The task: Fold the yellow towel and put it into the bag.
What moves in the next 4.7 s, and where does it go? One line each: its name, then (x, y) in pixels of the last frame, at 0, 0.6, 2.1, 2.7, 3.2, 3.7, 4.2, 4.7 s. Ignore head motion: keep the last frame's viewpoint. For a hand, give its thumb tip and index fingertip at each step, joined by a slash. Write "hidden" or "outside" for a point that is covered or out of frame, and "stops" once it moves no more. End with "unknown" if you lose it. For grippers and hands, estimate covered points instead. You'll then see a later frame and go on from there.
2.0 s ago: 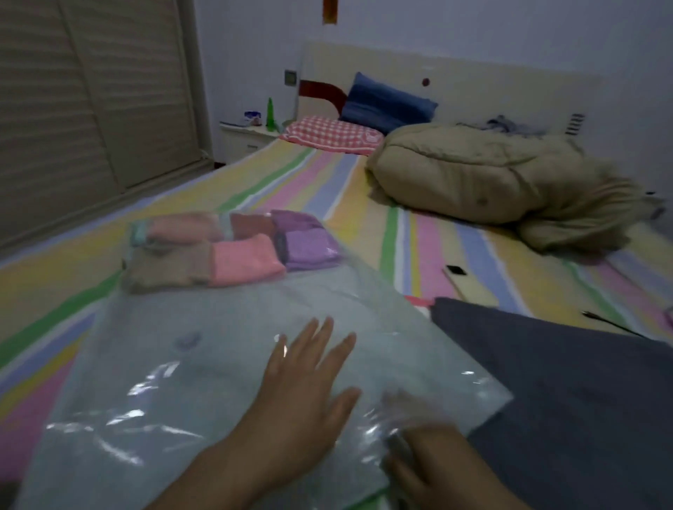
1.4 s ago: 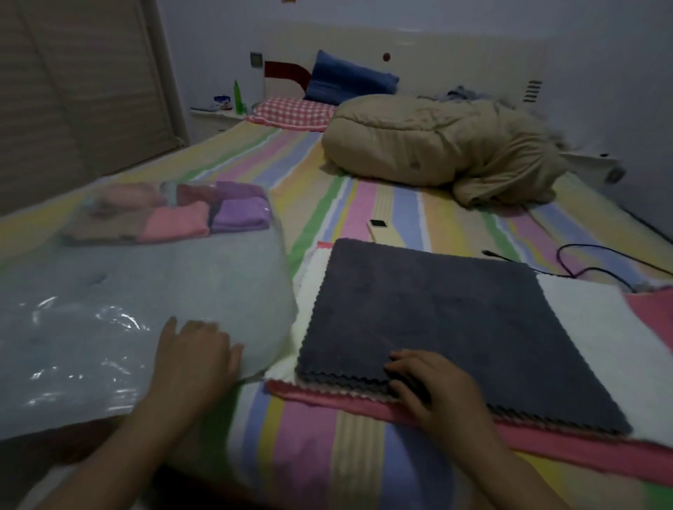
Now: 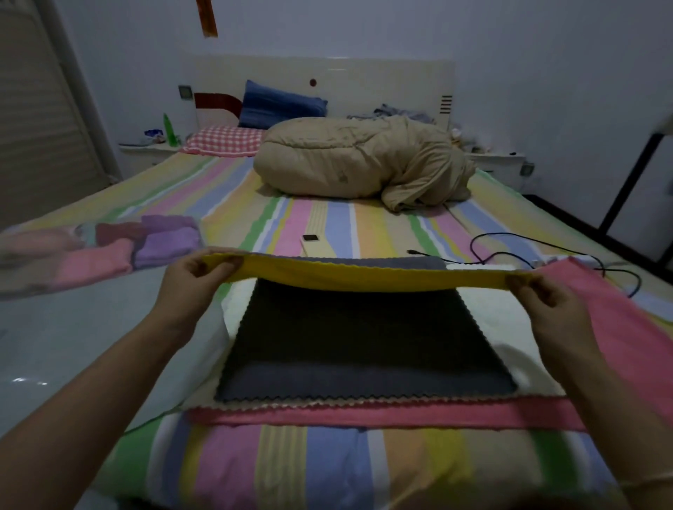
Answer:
yellow and gray towel: (363, 271) (365, 317) (357, 306) (322, 306) (296, 303) (316, 305) (341, 309) (299, 308)
left hand: (233, 262)/(240, 254) (252, 286)/(249, 298) (359, 278)/(367, 276) (305, 298)/(291, 281) (267, 294)/(266, 270) (316, 296)/(318, 276) (351, 310)/(346, 294) (279, 292)/(270, 288)
right hand: (514, 277)/(505, 269) (479, 307)/(477, 310) (420, 253)/(423, 256) (332, 280)/(347, 264) (307, 292)/(323, 281) (345, 297)/(363, 283) (370, 298)/(368, 300) (310, 344)/(296, 319)

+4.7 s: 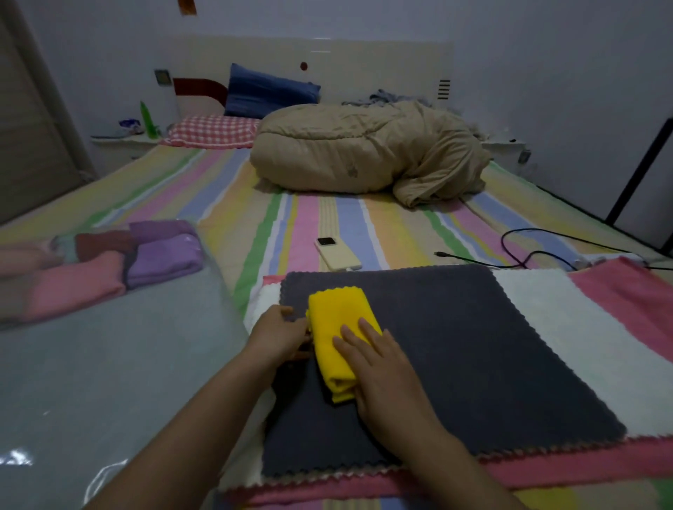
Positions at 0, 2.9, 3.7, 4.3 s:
yellow and gray towel: (342, 336) (100, 238) (87, 237) (93, 240)
right hand: (362, 383)/(337, 349) (85, 237)/(85, 237) (77, 265)/(90, 243) (68, 297)/(87, 270)

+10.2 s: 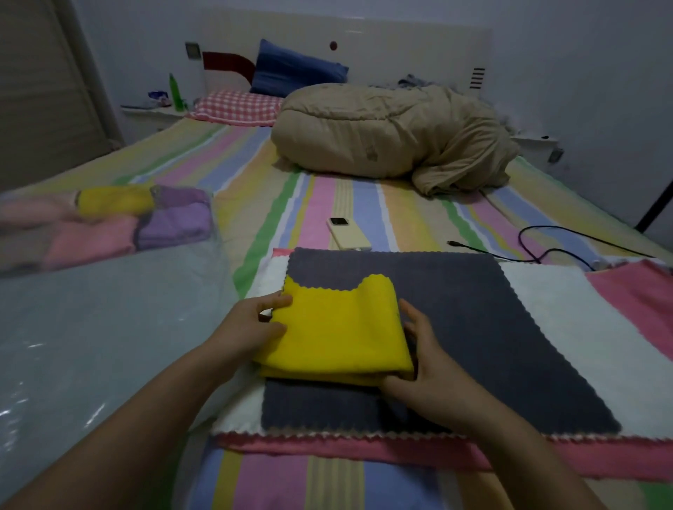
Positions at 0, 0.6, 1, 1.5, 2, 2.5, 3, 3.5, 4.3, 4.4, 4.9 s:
clear plastic vacuum bag: (105, 321) (105, 321) (105, 321) (105, 321) (105, 321) (105, 321) (105, 321) (105, 321) (21, 335) (22, 332) (53, 330)
yellow and gray towel: (336, 329) (411, 340) (425, 344) (423, 347) (418, 346) (365, 348) (352, 348) (341, 348) outside outside outside
left hand: (282, 322)/(291, 294) (342, 335)/(337, 300) (353, 340)/(342, 309) (345, 341)/(334, 296) (430, 348)/(411, 302) (316, 310)/(333, 309) (323, 315)/(309, 255) (321, 316)/(331, 287) outside/(20, 425) (6, 408)/(13, 410) (75, 353)/(84, 365)
right hand: (377, 376)/(396, 296) (487, 373)/(462, 323) (491, 375)/(471, 319) (479, 342)/(469, 316) (453, 341)/(467, 366) (390, 391)/(363, 332) (372, 333)/(367, 322) (351, 337)/(360, 339) (126, 383)/(137, 370) (125, 380)/(139, 369) (98, 449)/(141, 401)

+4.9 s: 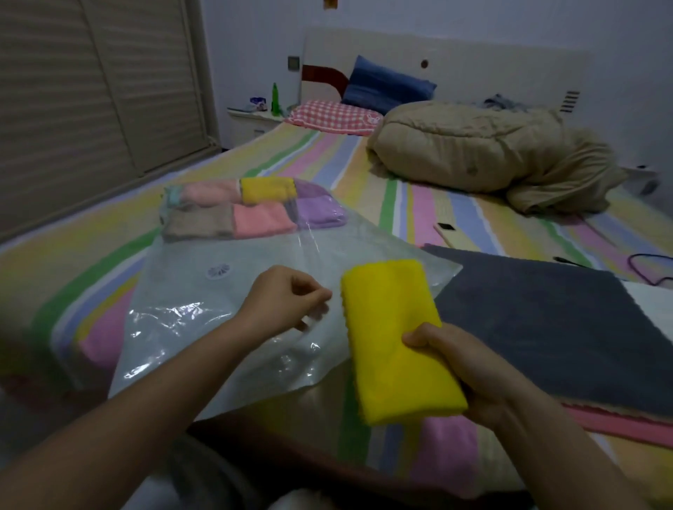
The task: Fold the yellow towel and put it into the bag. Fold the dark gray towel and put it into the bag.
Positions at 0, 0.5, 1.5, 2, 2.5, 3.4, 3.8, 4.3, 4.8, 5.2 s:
clear plastic vacuum bag: (268, 279) (270, 280) (269, 262) (268, 265) (273, 269) (254, 277) stops
yellow and gray towel: (397, 341) (340, 316) (183, 208) (187, 213) (184, 211) (283, 215) (283, 215) (283, 215) hidden hidden
yellow and gray towel: (552, 321) (552, 321) hidden hidden hidden (549, 332) (543, 324) (536, 324) (524, 300) (541, 320)
left hand: (328, 291)/(330, 300) (339, 247)/(336, 255) (167, 240)/(164, 243) (165, 238)/(163, 244) (166, 237)/(166, 247) (455, 324)/(452, 310) (460, 346)/(446, 330) (459, 327)/(465, 327) (453, 278)/(466, 285) (466, 277)/(468, 288)
right hand: (392, 347)/(394, 327) (346, 309)/(351, 313) (196, 211)/(189, 211) (198, 198)/(213, 196) (183, 230)/(198, 226) (529, 390)/(526, 377) (546, 364)/(537, 370) (597, 385)/(582, 367) outside outside

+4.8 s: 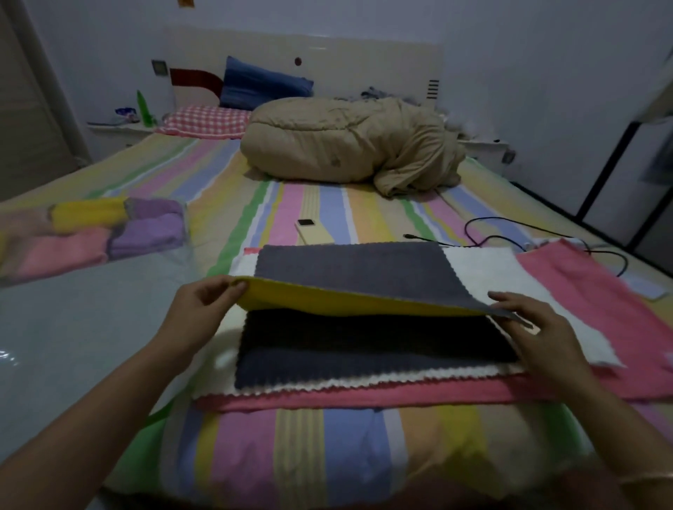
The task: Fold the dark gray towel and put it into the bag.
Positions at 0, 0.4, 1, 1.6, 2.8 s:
yellow and gray towel: (363, 284) (370, 301) (358, 296) (360, 301) (338, 299)
left hand: (242, 284)/(250, 289) (229, 284)/(234, 295) (260, 261)/(256, 272) (296, 272)/(287, 269) (331, 279)/(340, 276)
right hand: (495, 318)/(486, 310) (517, 304)/(510, 308) (439, 262)/(444, 272) (442, 285)/(460, 278) (429, 277)/(425, 284)

